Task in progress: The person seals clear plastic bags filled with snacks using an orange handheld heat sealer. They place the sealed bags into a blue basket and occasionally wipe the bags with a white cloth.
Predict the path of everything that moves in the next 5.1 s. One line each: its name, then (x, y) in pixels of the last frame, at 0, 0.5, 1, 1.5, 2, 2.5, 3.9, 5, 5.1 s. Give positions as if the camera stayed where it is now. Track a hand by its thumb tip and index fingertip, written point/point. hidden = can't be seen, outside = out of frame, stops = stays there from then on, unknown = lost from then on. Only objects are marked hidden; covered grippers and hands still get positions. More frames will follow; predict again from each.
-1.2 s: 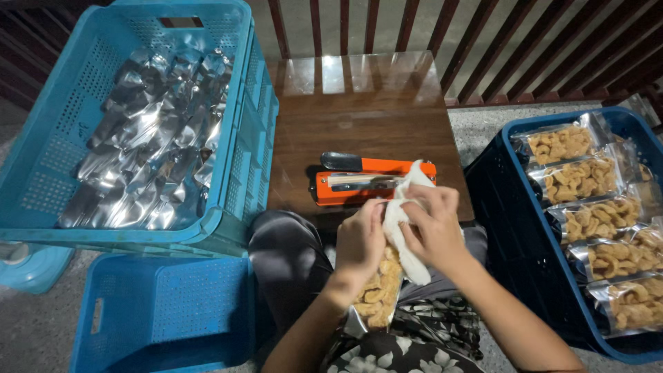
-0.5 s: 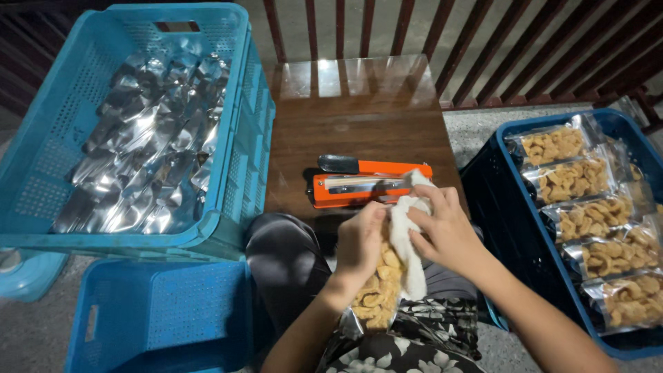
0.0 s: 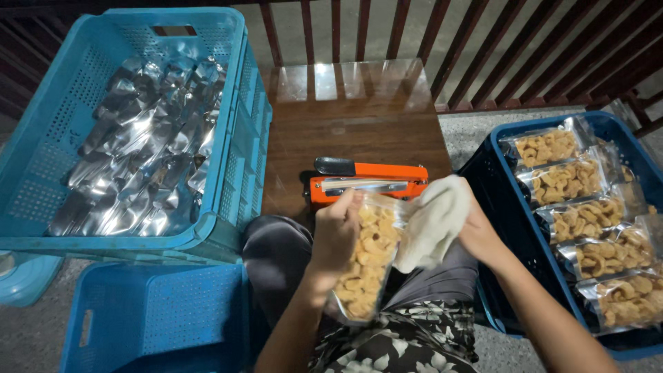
left hand: (355, 198)/(362, 207) (383, 200)/(382, 199) (367, 182)/(363, 191) (386, 201)/(392, 199) (398, 194)/(392, 200) (385, 173)/(388, 176) (393, 170)/(386, 180) (368, 142)/(346, 124) (393, 179)/(363, 143)
right hand: (438, 216)/(435, 192) (396, 213)/(399, 200) (417, 222)/(412, 203) (404, 220)/(400, 201) (413, 218)/(410, 198) (401, 191)/(401, 178) (411, 191)/(406, 180) (399, 185)/(400, 166) (398, 184)/(399, 166)

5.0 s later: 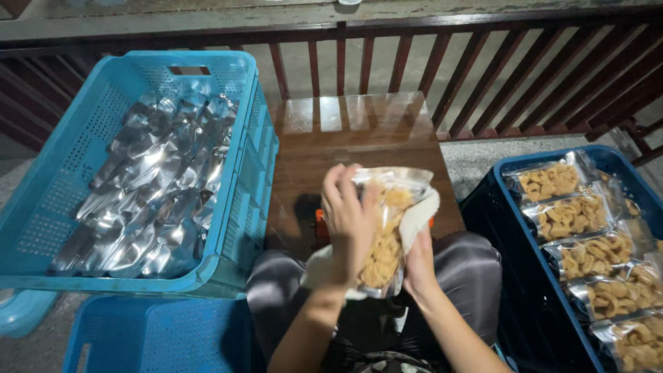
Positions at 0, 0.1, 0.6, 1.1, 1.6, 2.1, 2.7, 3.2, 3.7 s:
left hand: (374, 185)/(353, 167) (399, 221)/(369, 185) (392, 238)/(367, 203) (313, 191)/(333, 166) (353, 205)/(356, 183) (373, 218)/(362, 195) (357, 192)/(370, 177) (382, 207)/(395, 198) (375, 199)/(388, 194)
right hand: (405, 224)/(405, 204) (403, 222)/(405, 203) (380, 222)/(383, 200) (399, 234)/(394, 219) (371, 259)/(368, 221) (369, 233)/(388, 191) (436, 214)/(436, 200) (446, 191)/(440, 177) (440, 182)/(446, 180)

